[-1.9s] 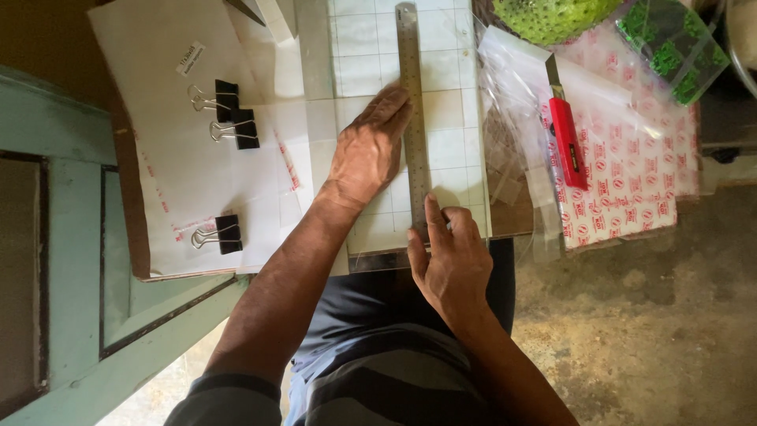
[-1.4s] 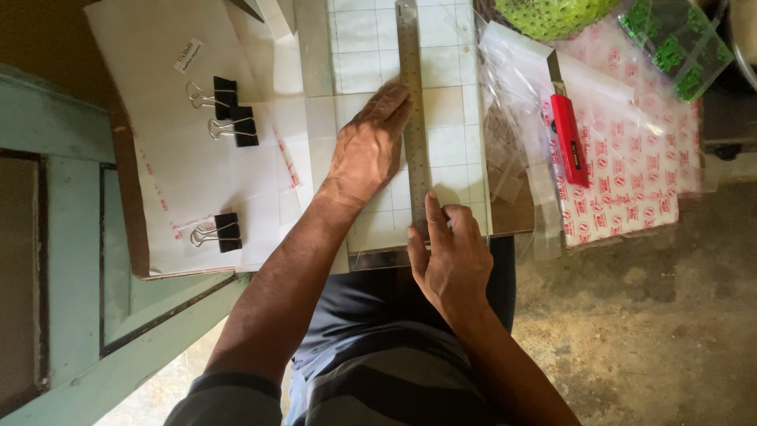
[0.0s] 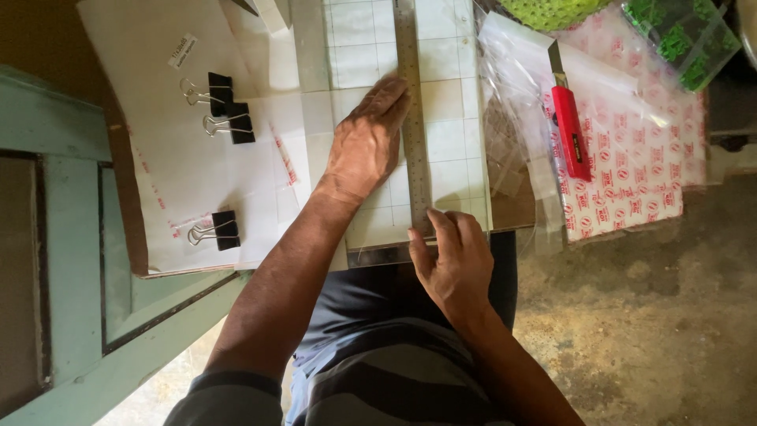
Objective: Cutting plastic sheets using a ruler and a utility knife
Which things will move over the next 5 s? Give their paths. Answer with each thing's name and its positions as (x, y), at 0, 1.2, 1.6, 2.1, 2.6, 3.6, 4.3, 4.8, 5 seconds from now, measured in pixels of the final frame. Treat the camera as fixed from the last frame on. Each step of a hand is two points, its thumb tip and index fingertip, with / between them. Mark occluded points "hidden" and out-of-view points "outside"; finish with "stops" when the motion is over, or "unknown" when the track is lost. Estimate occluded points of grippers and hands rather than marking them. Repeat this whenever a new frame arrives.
red utility knife: (568, 116) (568, 116) (568, 116) (568, 116) (568, 116) (581, 94) (434, 122) (422, 127) (422, 133)
left hand: (388, 116)/(411, 89) (386, 116)/(411, 91) (405, 114)/(411, 93) (421, 131)/(410, 100) stops
right hand: (414, 228)/(430, 212) (413, 230)/(430, 210) (413, 230)/(429, 209) (451, 190)/(450, 161) (465, 163)/(449, 120) (569, 117)/(610, 82) (446, 149)/(447, 106) (430, 167)/(432, 124) (431, 174)/(431, 129)

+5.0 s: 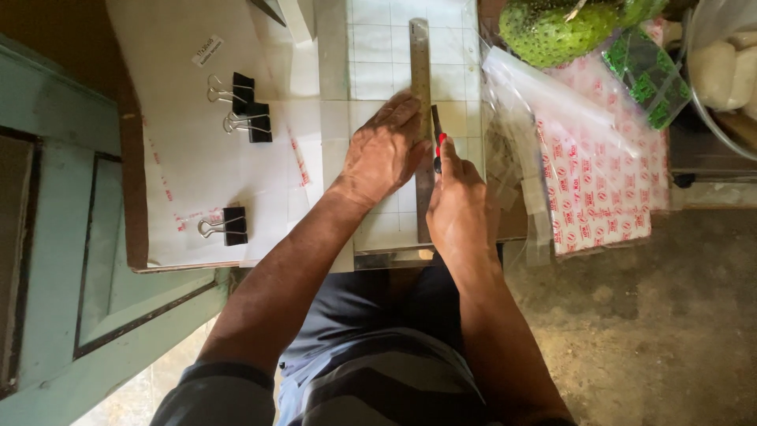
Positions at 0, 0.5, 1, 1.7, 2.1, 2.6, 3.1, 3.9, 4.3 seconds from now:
red utility knife: (440, 143) (442, 173) (452, 150) (441, 143) (444, 178) (449, 133) (441, 151) (528, 123) (532, 124)
right hand: (443, 182)/(446, 141) (444, 209)/(448, 170) (454, 188)/(460, 147) (445, 180)/(447, 141) (448, 217)/(450, 177) (454, 164)/(457, 121) (448, 185)/(449, 148) (533, 161)/(541, 121) (534, 141)/(549, 103)

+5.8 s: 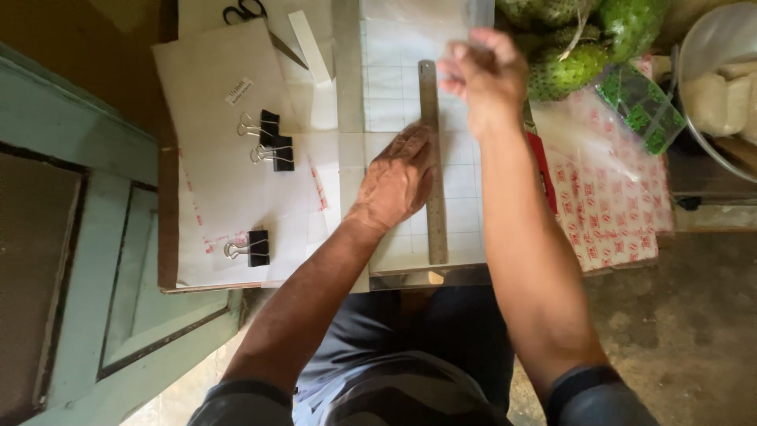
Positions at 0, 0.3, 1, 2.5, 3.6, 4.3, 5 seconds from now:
metal ruler: (433, 162) (432, 160) (431, 162) (432, 188) (400, 177) stops
left hand: (428, 170)/(433, 136) (430, 165)/(433, 139) (433, 164)/(438, 140) (389, 165)/(391, 145) (376, 160)/(391, 142) (375, 162)/(356, 135) (360, 156)/(349, 129)
right hand: (460, 50)/(466, 37) outside (460, 199)/(459, 170) (439, 296)/(426, 280) (442, 221)/(439, 205) (454, 199)/(440, 169) (455, 202)/(449, 168)

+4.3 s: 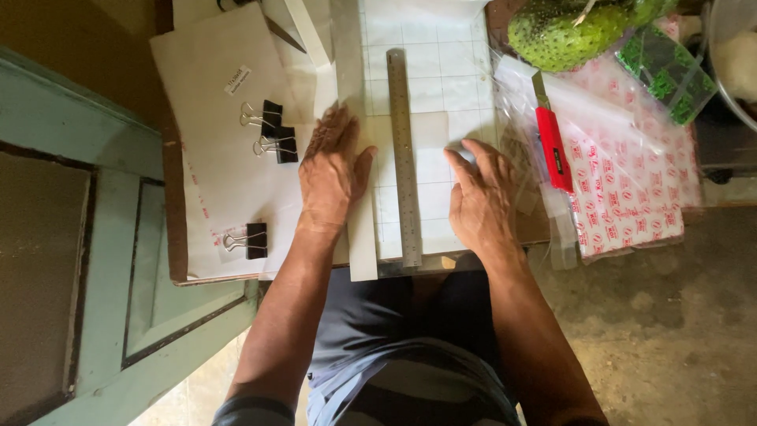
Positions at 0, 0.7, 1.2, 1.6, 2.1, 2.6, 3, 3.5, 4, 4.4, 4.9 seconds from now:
metal ruler: (405, 157) (405, 157) (405, 157) (405, 157) (405, 157) (406, 184) (460, 149) (480, 201) (423, 232) (473, 190) (547, 176)
black binder clip: (284, 146) (284, 146) (284, 146) (284, 146) (284, 146) (288, 145) (306, 145) (316, 138) (334, 130) (350, 147) (349, 159)
stack of clear plastic strips: (370, 133) (369, 133) (369, 132) (368, 132) (368, 134) (369, 136) (385, 142) (391, 139) (418, 140) (438, 141) (432, 154)
left hand: (378, 147)/(357, 119) (362, 142)/(350, 114) (355, 142)/(347, 111) (355, 144)/(342, 105) (292, 149)/(249, 113) (279, 139)/(273, 147) (301, 143)/(297, 147) (290, 129)/(298, 130) (316, 120)/(319, 123) (331, 133)/(333, 141) (341, 148)/(341, 150)
right hand: (462, 182)/(446, 152) (463, 185)/(455, 150) (466, 179)/(447, 144) (464, 178)/(453, 137) (399, 250)/(397, 200) (407, 280)/(404, 252) (485, 247)/(489, 225) (602, 332)/(604, 316) (516, 325)/(508, 318) (489, 293)/(502, 294) (549, 294)/(545, 269)

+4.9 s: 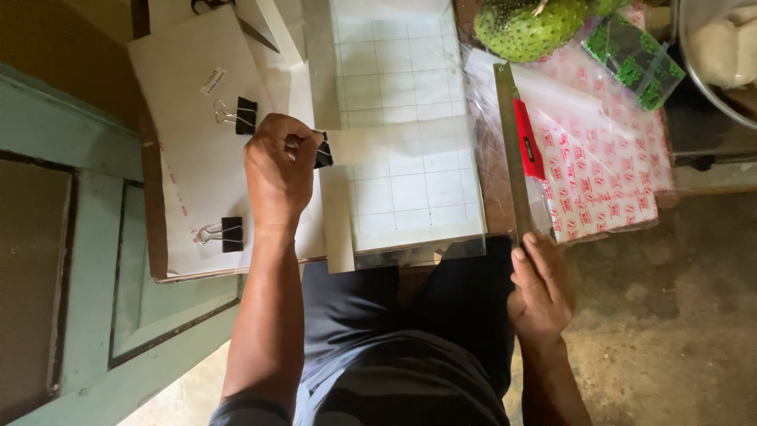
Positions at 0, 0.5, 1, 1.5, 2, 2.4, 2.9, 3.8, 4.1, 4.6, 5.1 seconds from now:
metal ruler: (513, 160) (490, 149) (487, 144) (486, 146) (477, 142) (424, 154) (419, 158) (416, 163) stops
black binder clip: (321, 150) (311, 145) (300, 159) (300, 165) stops
stack of clear plastic strips: (397, 141) (392, 141) (385, 152) stops
left hand: (309, 138)/(309, 140) (299, 135)/(297, 129) (287, 151)/(286, 145) (289, 155)/(282, 146) (299, 150)/(265, 140) (391, 170)/(396, 156) (394, 171)/(407, 149) (395, 167)/(410, 153) (397, 171)/(410, 154) (399, 172)/(409, 152) (386, 164)/(387, 140)
right hand: (515, 274)/(512, 250) (500, 253)/(494, 233) (498, 248)/(491, 228) (498, 246)/(492, 226) (486, 247)/(480, 227) (429, 254)/(420, 231) (401, 262)/(408, 223) (468, 190)/(461, 157) (470, 190)/(461, 158) (462, 159)/(458, 136) (462, 156)/(456, 136)

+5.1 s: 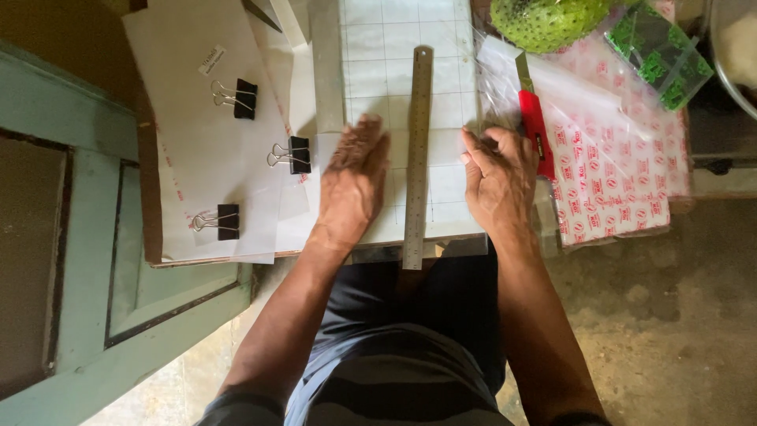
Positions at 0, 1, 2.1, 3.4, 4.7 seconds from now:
left hand: (387, 157)/(390, 132) (284, 155)/(282, 160) (281, 156)/(275, 156) (430, 203)/(422, 145) (429, 198)/(419, 141)

